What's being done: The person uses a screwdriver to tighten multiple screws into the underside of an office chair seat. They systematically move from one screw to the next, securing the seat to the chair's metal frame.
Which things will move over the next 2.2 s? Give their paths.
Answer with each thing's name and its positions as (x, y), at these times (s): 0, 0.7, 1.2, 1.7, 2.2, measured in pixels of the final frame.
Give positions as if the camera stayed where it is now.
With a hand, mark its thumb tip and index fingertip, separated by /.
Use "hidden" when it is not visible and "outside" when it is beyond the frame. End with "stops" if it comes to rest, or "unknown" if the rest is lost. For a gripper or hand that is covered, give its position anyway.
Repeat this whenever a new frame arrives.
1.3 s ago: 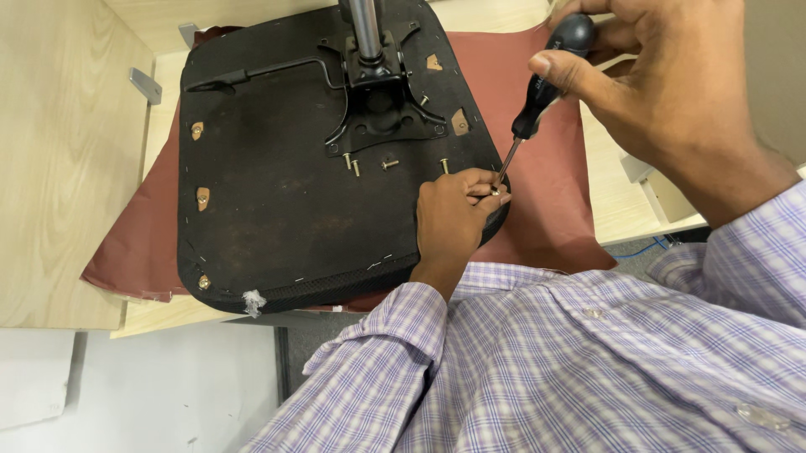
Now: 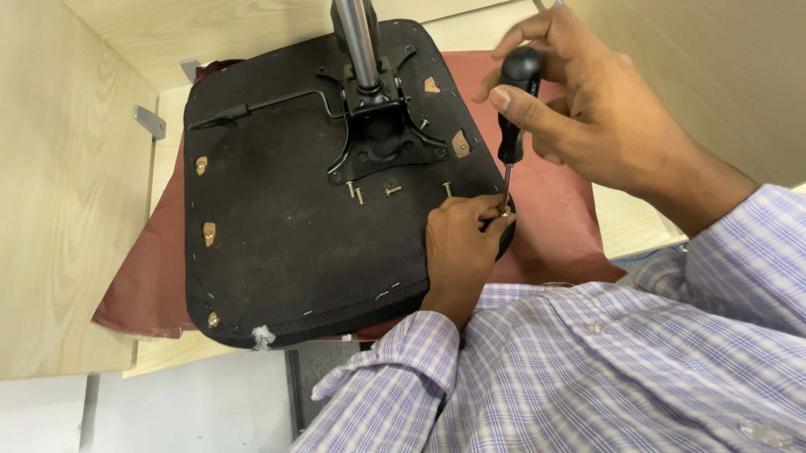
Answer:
black-handled screwdriver: (514, 125) (517, 129) (516, 138) (533, 135) (529, 128)
left hand: (510, 215)/(501, 199) (512, 216)/(506, 190) (518, 222)/(498, 188) (509, 218)/(503, 183) (512, 216)/(507, 193)
right hand: (493, 100)/(506, 55) (508, 106)/(508, 63) (500, 136)/(533, 96) (539, 119)/(521, 77) (532, 107)/(511, 73)

